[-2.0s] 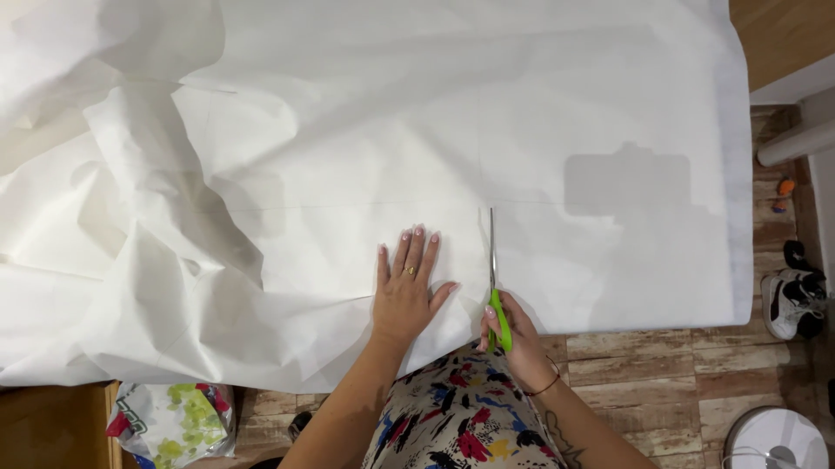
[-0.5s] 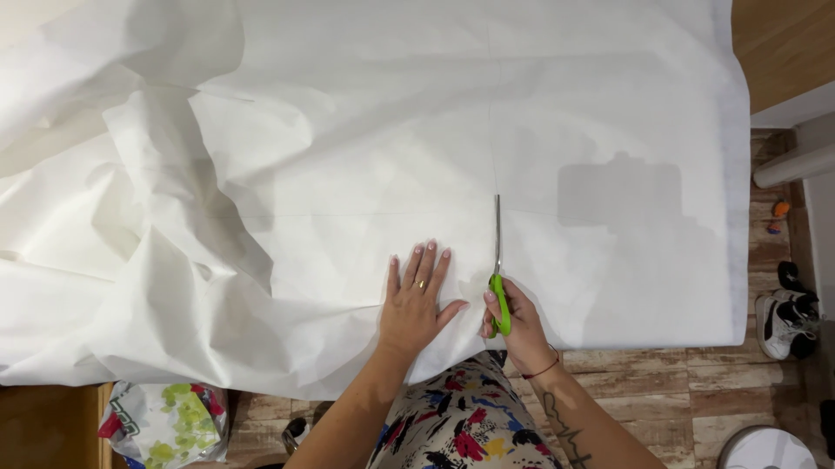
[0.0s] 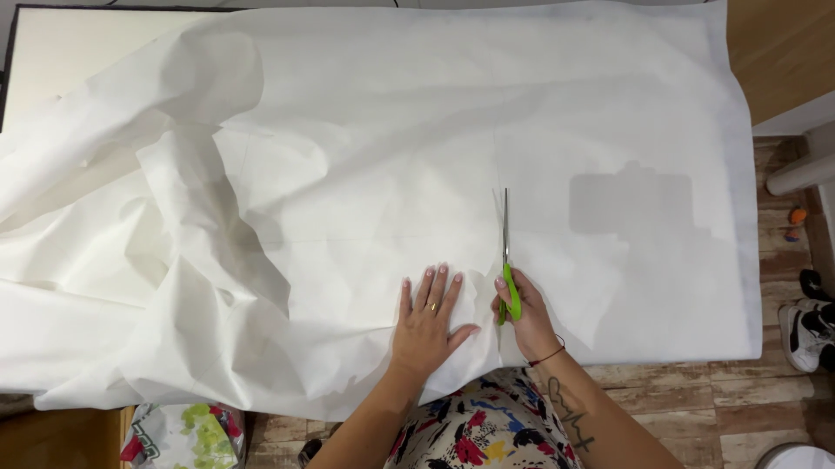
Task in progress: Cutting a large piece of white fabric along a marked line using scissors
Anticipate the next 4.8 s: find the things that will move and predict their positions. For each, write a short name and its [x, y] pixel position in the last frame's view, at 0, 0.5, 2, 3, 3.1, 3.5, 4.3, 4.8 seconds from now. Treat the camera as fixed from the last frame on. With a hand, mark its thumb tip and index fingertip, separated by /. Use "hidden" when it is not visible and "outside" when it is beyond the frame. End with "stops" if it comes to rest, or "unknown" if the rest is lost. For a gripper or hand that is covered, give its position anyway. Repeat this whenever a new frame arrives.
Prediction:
green-handled scissors: [506, 261] [507, 254] [503, 232] [502, 210] [502, 209] [502, 193] [499, 181] [498, 174]
large white fabric sheet: [378, 208] [377, 203] [408, 192] stops
left hand: [480, 328]/[462, 275] [475, 315]/[456, 267] [427, 162]/[413, 125] stops
right hand: [497, 275]/[490, 277] [495, 275]/[486, 272] [496, 248]/[496, 263] [494, 227]/[490, 241] [493, 226]/[491, 241] [494, 208]/[499, 228] [499, 200]/[491, 208] [498, 189]/[490, 197]

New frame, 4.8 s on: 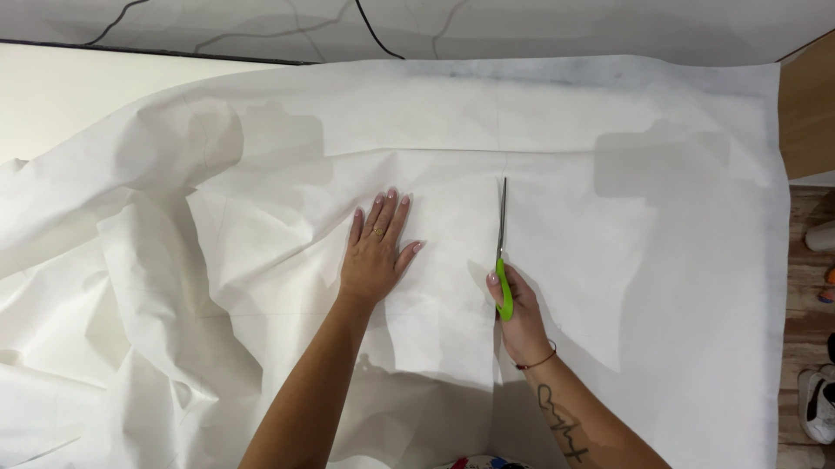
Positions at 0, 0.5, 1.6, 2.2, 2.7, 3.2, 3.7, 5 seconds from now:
green-handled scissors: [500, 253] [501, 233] [633, 378] [561, 271] [528, 317] [496, 255] [499, 234] [487, 194]
large white fabric sheet: [391, 271] [392, 268] [392, 289] [393, 287] [391, 279] [388, 274] [392, 268] [386, 254]
left hand: [421, 243]/[407, 199] [420, 244]/[408, 200] [422, 339]/[404, 283] [486, 268]/[478, 226] [479, 264]/[467, 265] [481, 272]/[469, 272] [428, 197]/[411, 165] [403, 175]/[382, 139]
right hand: [498, 271]/[489, 275] [497, 252]/[490, 260] [644, 407]/[648, 366] [560, 313]/[571, 267] [539, 334]/[516, 332] [493, 272]/[477, 275] [489, 251]/[479, 258] [480, 209]/[475, 223]

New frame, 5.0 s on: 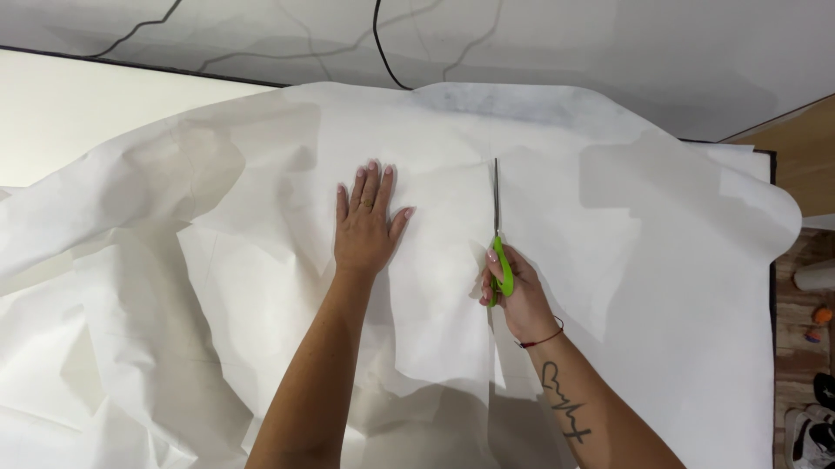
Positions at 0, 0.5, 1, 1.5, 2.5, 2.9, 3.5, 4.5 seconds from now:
green-handled scissors: [497, 234] [496, 224] [495, 199] [493, 190] [491, 162] [494, 147] [491, 132] [607, 450]
large white fabric sheet: [389, 289] [390, 289] [386, 283] [385, 281] [383, 274] [384, 273] [383, 270] [248, 257]
left hand: [410, 209]/[390, 170] [409, 208]/[389, 169] [408, 208]/[387, 170] [408, 208]/[387, 170] [409, 209]/[386, 170] [409, 209]/[386, 170] [409, 209]/[388, 170] [375, 234]/[383, 206]
right hand: [489, 249]/[482, 263] [486, 238]/[483, 254] [486, 210]/[484, 232] [482, 204]/[482, 224] [479, 173]/[477, 193] [482, 156]/[480, 177] [478, 140]/[476, 161] [601, 465]/[613, 425]

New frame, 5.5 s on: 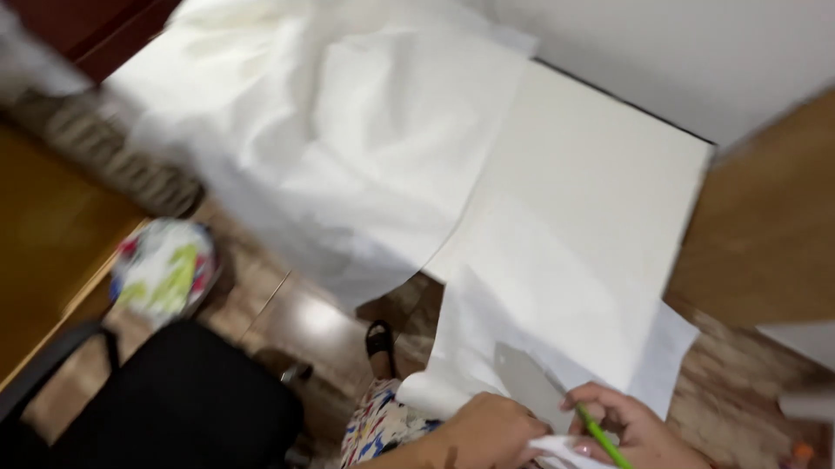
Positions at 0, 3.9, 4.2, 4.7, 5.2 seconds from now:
green-handled scissors: [581, 412] hidden [596, 172] [552, 228] [563, 227]
large white fabric sheet: [333, 130] [406, 121] [447, 119] [434, 137] [422, 152]
left hand: [544, 457]/[529, 450] [344, 45]/[333, 19] [380, 29]/[374, 8] [348, 173]/[359, 141] [370, 232]/[377, 213]

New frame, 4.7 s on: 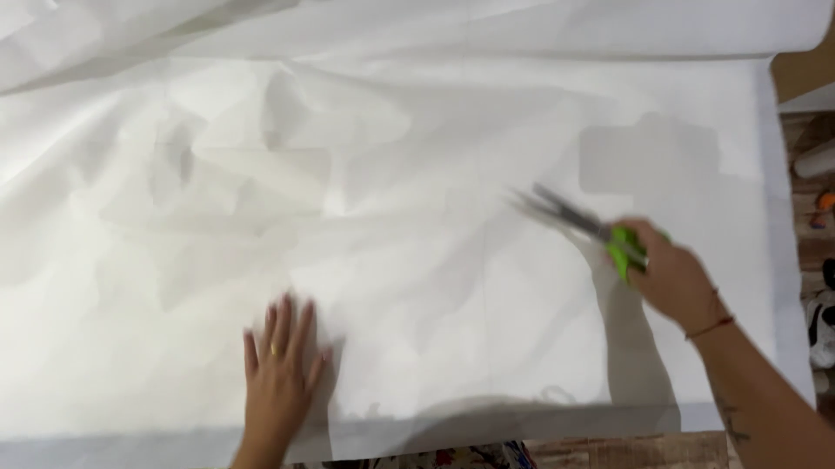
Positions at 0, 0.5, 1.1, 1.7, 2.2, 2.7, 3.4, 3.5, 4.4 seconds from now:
green-handled scissors: [607, 236] [630, 239] outside outside [512, 465] [514, 460] [513, 458] [513, 457] [511, 435]
large white fabric sheet: [398, 215] [398, 252] [403, 275] [404, 288] [395, 289] [390, 296] [385, 307] [386, 310] [385, 298]
left hand: [324, 338]/[306, 293] [406, 394]/[399, 371] [490, 422]/[493, 412] [494, 426]/[494, 423] [497, 425]/[497, 422] [500, 425]/[504, 417] [500, 437]/[508, 457] [499, 441]/[518, 465] [491, 433]/outside
right hand: [616, 249]/[621, 220] [629, 281]/[638, 234] outside outside outside outside/[498, 467] outside/[495, 467] outside/[494, 461] outside/[495, 440]

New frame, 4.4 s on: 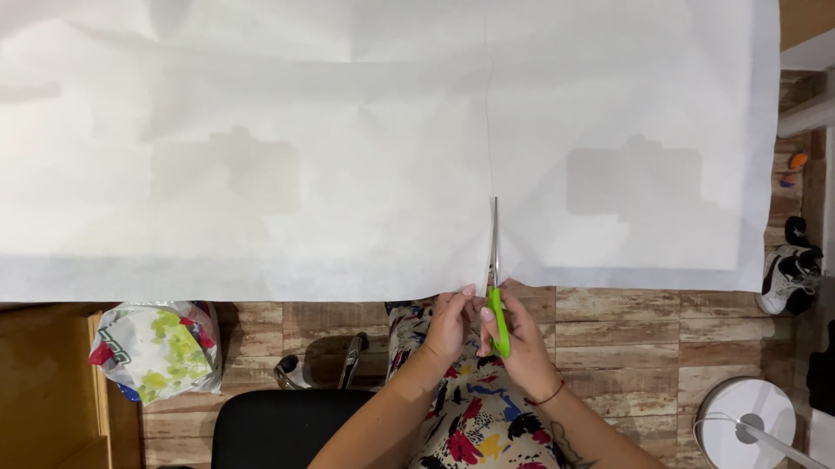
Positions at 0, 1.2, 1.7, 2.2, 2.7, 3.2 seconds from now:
green-handled scissors: [493, 280] [493, 243] [493, 228] [493, 202] [494, 194] [500, 173]
large white fabric sheet: [382, 149] [374, 145] [372, 144] [367, 135] stops
left hand: [474, 287]/[474, 318] [472, 306]/[470, 333] [474, 312]/[485, 323] [471, 318]/[488, 308] [470, 321]/[479, 323] [469, 329]/[454, 358]
right hand: [481, 314]/[477, 290] [482, 269]/[474, 272] [481, 253]/[481, 265] [483, 224]/[483, 240] [483, 219]/[480, 231] [488, 191]/[489, 214]

